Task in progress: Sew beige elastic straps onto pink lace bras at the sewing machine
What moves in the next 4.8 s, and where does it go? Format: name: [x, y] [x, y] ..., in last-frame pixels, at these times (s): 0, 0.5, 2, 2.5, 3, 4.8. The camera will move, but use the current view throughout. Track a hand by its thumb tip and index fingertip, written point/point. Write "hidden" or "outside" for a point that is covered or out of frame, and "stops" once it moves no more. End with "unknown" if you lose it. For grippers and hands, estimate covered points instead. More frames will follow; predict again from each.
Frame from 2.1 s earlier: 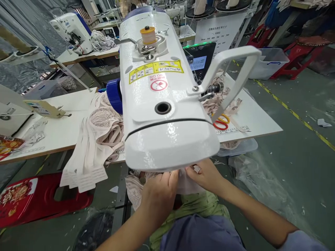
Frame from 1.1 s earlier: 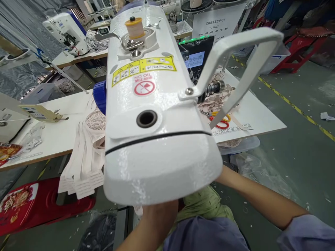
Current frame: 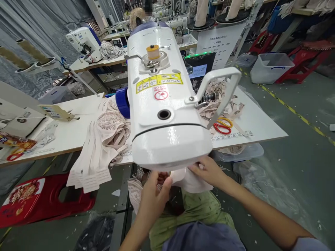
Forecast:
pink lace bra: [175, 180] [167, 232] [174, 207] [178, 207] [172, 201] [174, 195]
red and yellow scissors: [221, 125] [221, 125] [221, 125] [223, 125] [221, 200] [221, 128]
left hand: [168, 177]/[168, 175] [152, 206]/[153, 220] [171, 188]/[172, 197] [178, 188]/[178, 202] [174, 186]/[177, 191] [162, 186]/[167, 180]
right hand: [188, 164]/[186, 161] [161, 238]/[161, 222] [174, 193]/[169, 190] [211, 130]/[212, 121] [229, 195]/[221, 183] [211, 151]/[208, 144]

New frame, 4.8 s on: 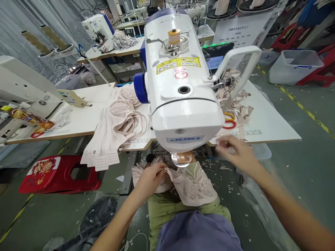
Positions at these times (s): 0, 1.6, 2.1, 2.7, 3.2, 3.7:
pink lace bra: [175, 181] [183, 177] [179, 170] [168, 170] [167, 171] [178, 183]
left hand: [165, 171]/[170, 167] [177, 166]/[179, 158] [175, 162]/[176, 163] [182, 159]/[186, 159] [180, 161]/[184, 158] [194, 191]/[193, 187]

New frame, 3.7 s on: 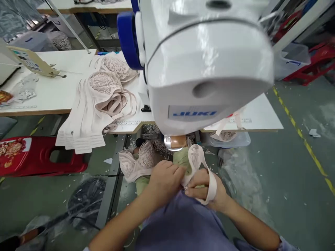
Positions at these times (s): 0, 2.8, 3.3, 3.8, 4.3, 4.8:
pink lace bra: [169, 167] hidden hidden [174, 170] [169, 177] [167, 175]
beige elastic strap: hidden [202, 131] [209, 145] [202, 152] [186, 159] [185, 158]
right hand: [187, 189]/[187, 192] [203, 120]/[198, 124] [214, 139]/[201, 133] [200, 150]/[191, 154] [185, 160]/[177, 164] [183, 164]/[179, 171]

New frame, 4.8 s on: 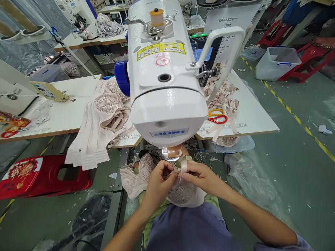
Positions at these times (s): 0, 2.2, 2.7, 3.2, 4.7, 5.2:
pink lace bra: [167, 185] [168, 177] [168, 179] [169, 178] [161, 169] [156, 177]
left hand: [181, 172]/[173, 172] [172, 157]/[179, 157] [173, 158]/[178, 153] [167, 161]/[173, 157] [184, 166]/[178, 151] [180, 165]/[180, 150]

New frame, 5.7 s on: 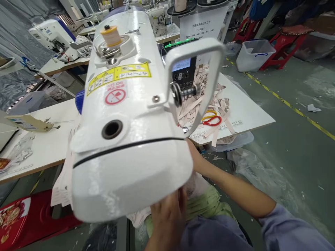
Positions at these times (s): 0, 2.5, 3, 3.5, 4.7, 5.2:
pink lace bra: [181, 194] [160, 199] [160, 200] [161, 198] [157, 201] [160, 197]
beige elastic strap: hidden [101, 210] [187, 194] [184, 188] [187, 197] [185, 188]
left hand: [180, 186]/[177, 169] [47, 204]/[52, 214] [189, 196]/[189, 203] [184, 190]/[185, 196] [192, 197]/[187, 204] unknown
right hand: [170, 149]/[168, 149] [212, 168]/[212, 165] [183, 195]/[182, 194] [188, 191]/[188, 190] [184, 195]/[188, 198] [182, 173]/[184, 175]

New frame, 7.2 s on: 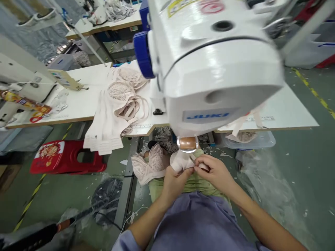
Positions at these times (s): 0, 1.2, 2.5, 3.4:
pink lace bra: [167, 164] [169, 164] [173, 166] [164, 153]
beige elastic strap: [199, 164] [203, 161] [203, 163] [190, 143]
left hand: [195, 166]/[194, 167] [194, 167]/[194, 166] [199, 166]/[190, 169] [184, 173]/[184, 152]
right hand: [194, 165]/[194, 169] [202, 165]/[201, 163] [199, 168]/[200, 172] [194, 144]/[202, 146]

